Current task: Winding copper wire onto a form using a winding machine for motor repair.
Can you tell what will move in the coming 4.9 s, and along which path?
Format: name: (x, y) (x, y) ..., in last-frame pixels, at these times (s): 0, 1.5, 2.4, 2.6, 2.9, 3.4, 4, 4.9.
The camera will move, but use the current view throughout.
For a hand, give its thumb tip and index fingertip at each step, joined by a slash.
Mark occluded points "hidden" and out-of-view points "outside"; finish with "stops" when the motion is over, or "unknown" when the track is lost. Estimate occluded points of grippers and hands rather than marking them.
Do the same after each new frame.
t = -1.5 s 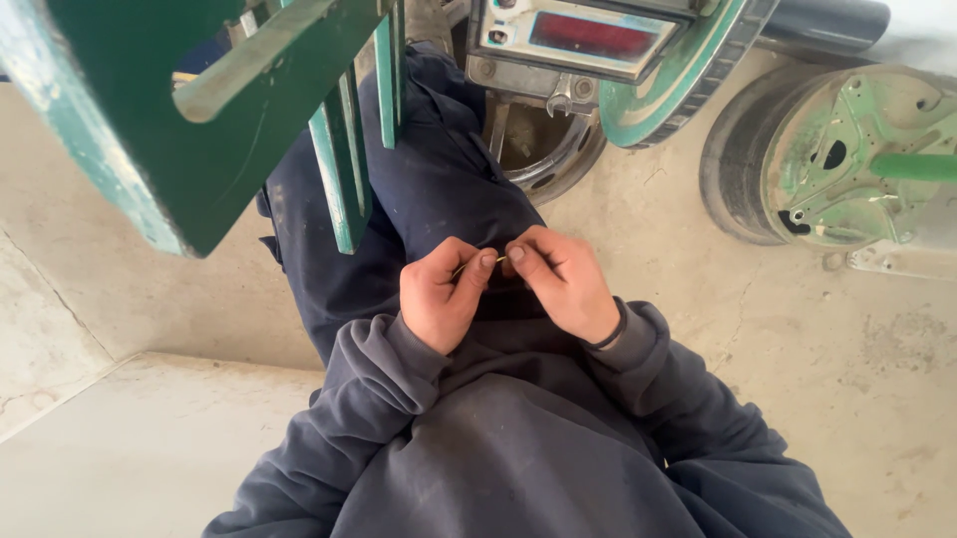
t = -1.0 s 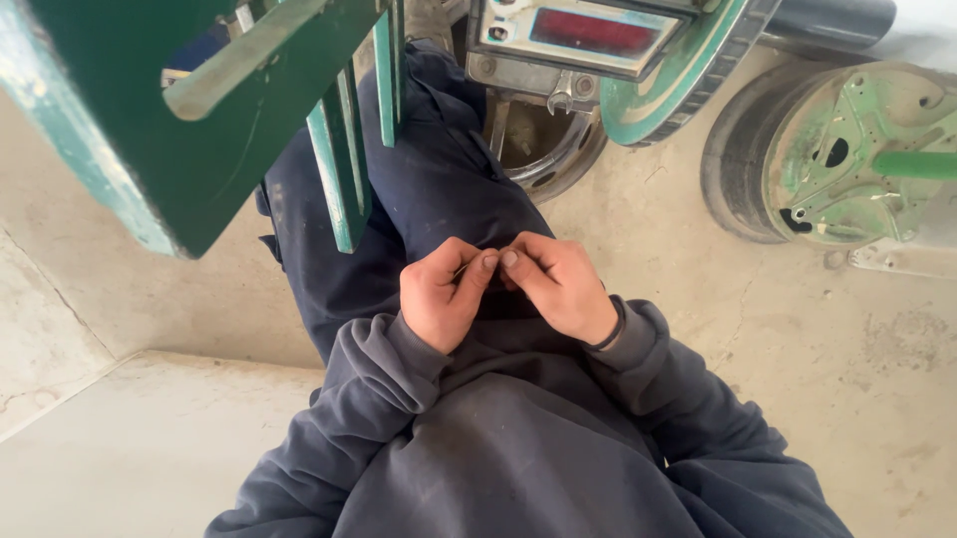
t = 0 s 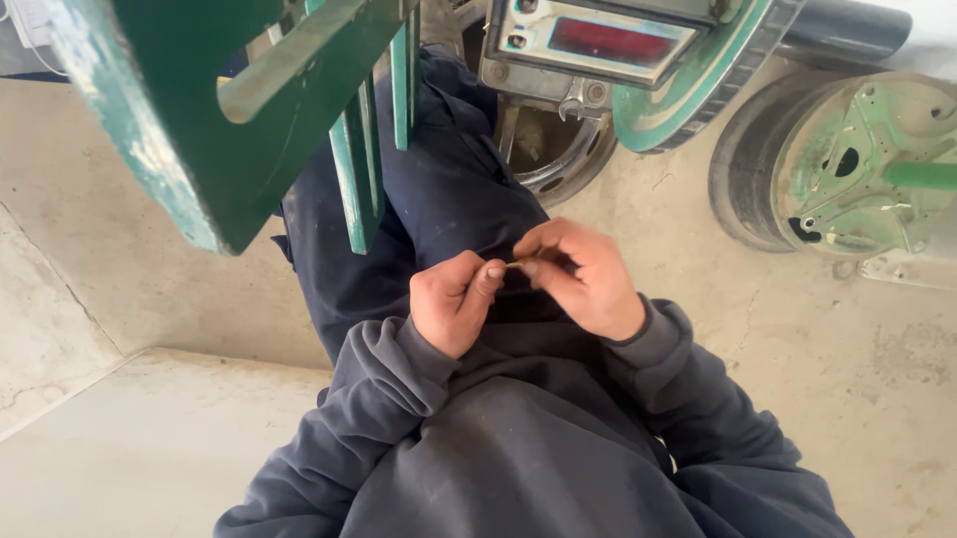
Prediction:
yellow tie wire: (513, 265) (486, 266) (496, 276) (493, 293) (389, 298) (412, 326) (357, 310) (347, 300)
yellow tie wire: hidden hidden hidden hidden hidden (389, 287) (445, 274) (469, 264)
left hand: (498, 263)/(493, 274) (473, 270)/(471, 257) (481, 348)/(491, 345) (492, 393)/(498, 386) (368, 348)/(368, 336) (439, 349)/(427, 304) (378, 326)/(367, 282) (290, 367)/(354, 326)
right hand: (529, 261)/(523, 251) (501, 262)/(497, 259) (505, 229)/(499, 223) (508, 184)/(502, 181) (584, 127)/(581, 122) (428, 319)/(426, 312) (490, 280)/(493, 273) (525, 271)/(510, 240)

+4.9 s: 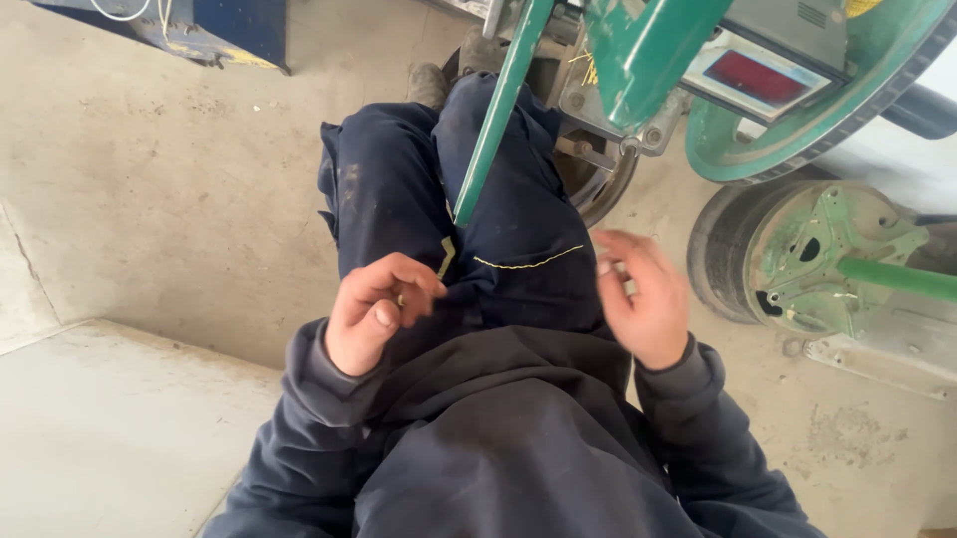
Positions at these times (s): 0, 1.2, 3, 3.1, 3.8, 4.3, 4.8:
yellow tie wire: (446, 260) (466, 309) outside outside outside stops
left hand: (390, 313)/(435, 290) (463, 315)/(466, 299) outside outside outside outside outside
right hand: (600, 267)/(593, 235) (470, 316)/(472, 308) unknown

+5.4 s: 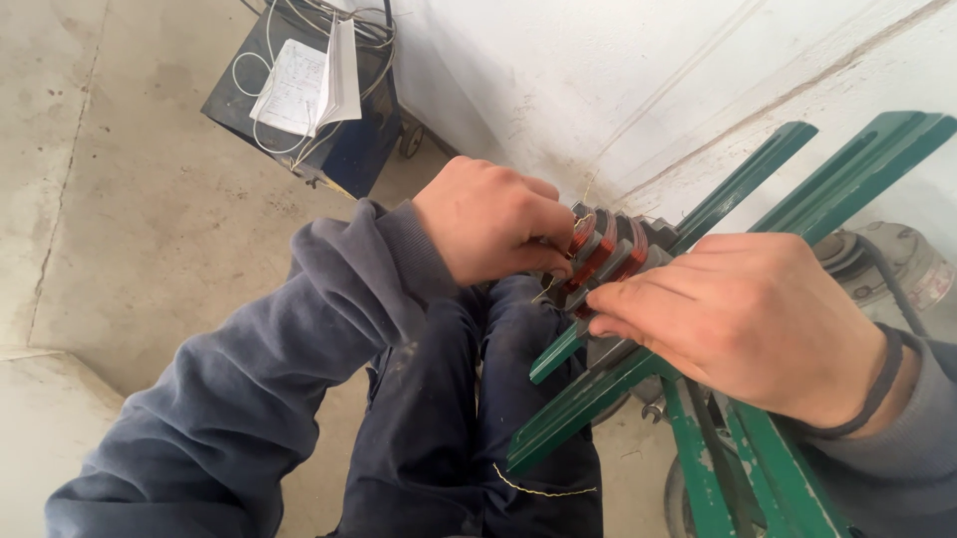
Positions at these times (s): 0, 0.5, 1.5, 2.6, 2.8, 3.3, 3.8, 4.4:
yellow tie wire: (547, 290) (547, 279) (573, 282) (551, 258) (565, 249) (556, 252) (546, 254) (591, 275)
left hand: (559, 269)/(554, 245) (549, 257)/(572, 229) (561, 290)/(582, 269) (561, 284)/(572, 268) (582, 277)/(587, 264) (585, 271)/(578, 256) (503, 269)/(501, 258) (559, 285)/(581, 265)
right hand: (604, 337)/(612, 302) (613, 334)/(612, 299) (624, 341)/(629, 307) outside (680, 346)/(673, 302) (575, 264)/(582, 252) (614, 285)/(617, 267) (616, 296)/(612, 278)

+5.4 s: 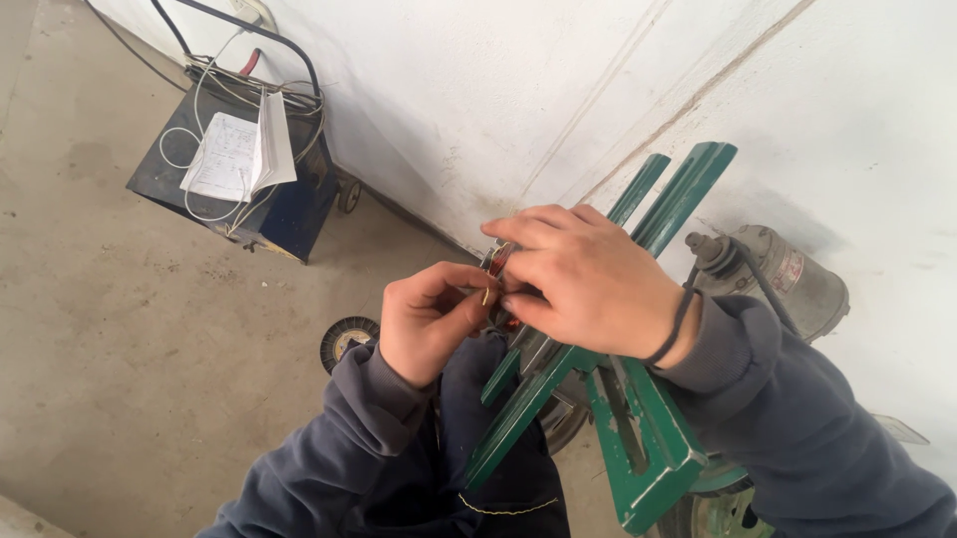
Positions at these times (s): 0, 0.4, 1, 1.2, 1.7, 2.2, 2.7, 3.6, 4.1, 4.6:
yellow tie wire: (487, 296) (491, 309) (499, 290) (505, 285) (504, 293) (498, 294) (498, 295) (486, 287) stops
left hand: (485, 297)/(489, 284) (483, 307)/(490, 292) (478, 312)/(492, 302) (476, 333)/(489, 323) (477, 324)/(474, 322) (487, 300)/(473, 274) (485, 312)/(483, 295) (464, 301)/(466, 293) (464, 298)/(466, 298) (470, 302)/(478, 309)
right hand: (513, 302)/(519, 288) (504, 291)/(516, 279) (509, 292)/(529, 284) (527, 261)/(546, 255) (529, 247)/(537, 235) (506, 302)/(524, 281) (506, 299)/(483, 261) (519, 279)/(480, 259) (515, 283)/(500, 243) (500, 288)/(505, 279)

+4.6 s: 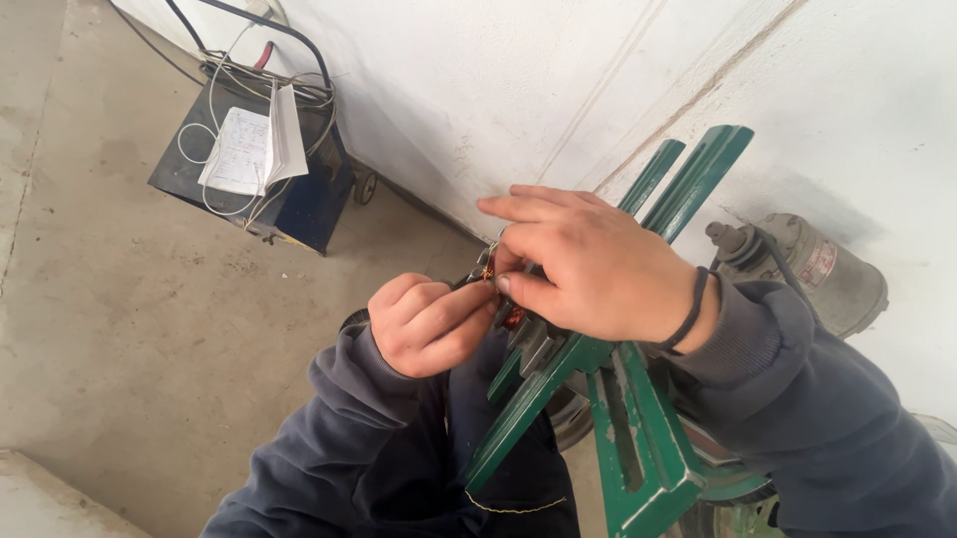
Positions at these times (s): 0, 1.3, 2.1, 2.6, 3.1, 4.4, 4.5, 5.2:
yellow tie wire: (493, 281) (512, 273) stops
yellow tie wire: (514, 510) outside outside (474, 377) (492, 358) (523, 298) (529, 287) (549, 250)
green-armed winding form with copper coils: (562, 344) (562, 344) (562, 344) (571, 385) (585, 455) (534, 336) stops
copper wire strand: hidden hidden hidden hidden outside (578, 376) (603, 352) (482, 390)
left hand: (480, 297)/(487, 305) (509, 528)/(523, 518) (519, 515)/(523, 506) (460, 348)/(455, 341) (487, 339)/(478, 331) (526, 302)/(523, 289) (530, 293)/(531, 282) (536, 256)/(523, 244)
right hand: (510, 283)/(516, 274) outside/(608, 507) outside/(584, 532) unknown

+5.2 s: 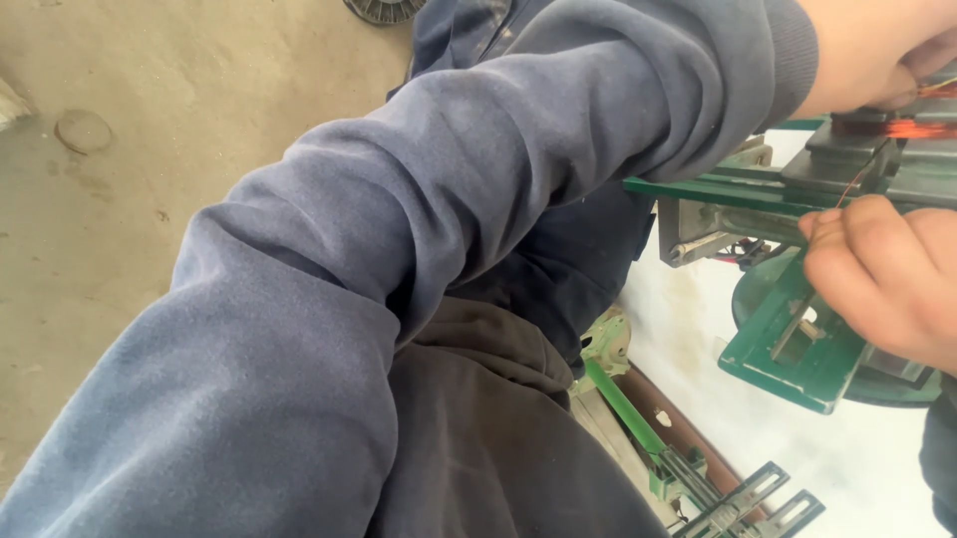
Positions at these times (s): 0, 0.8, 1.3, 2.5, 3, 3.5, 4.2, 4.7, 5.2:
yellow tie wire: (930, 90) (889, 141) (889, 118) hidden hidden hidden (890, 55) (920, 44) (813, 135)
copper wire strand: (851, 185) (917, 194) (912, 192) (851, 192) (857, 201) (857, 186) (852, 172) (859, 185) (851, 204)
left hand: (916, 84)/(921, 57) outside/(943, 90) (853, 133)/(936, 80) unknown
right hand: (832, 214)/(840, 215) (891, 248)/(918, 233) (898, 230)/(947, 218) (840, 234)/(851, 224) (862, 263)/(856, 245) (855, 223)/(856, 215) (844, 204)/(855, 202) (857, 225)/(867, 235) (907, 234)/(905, 239)

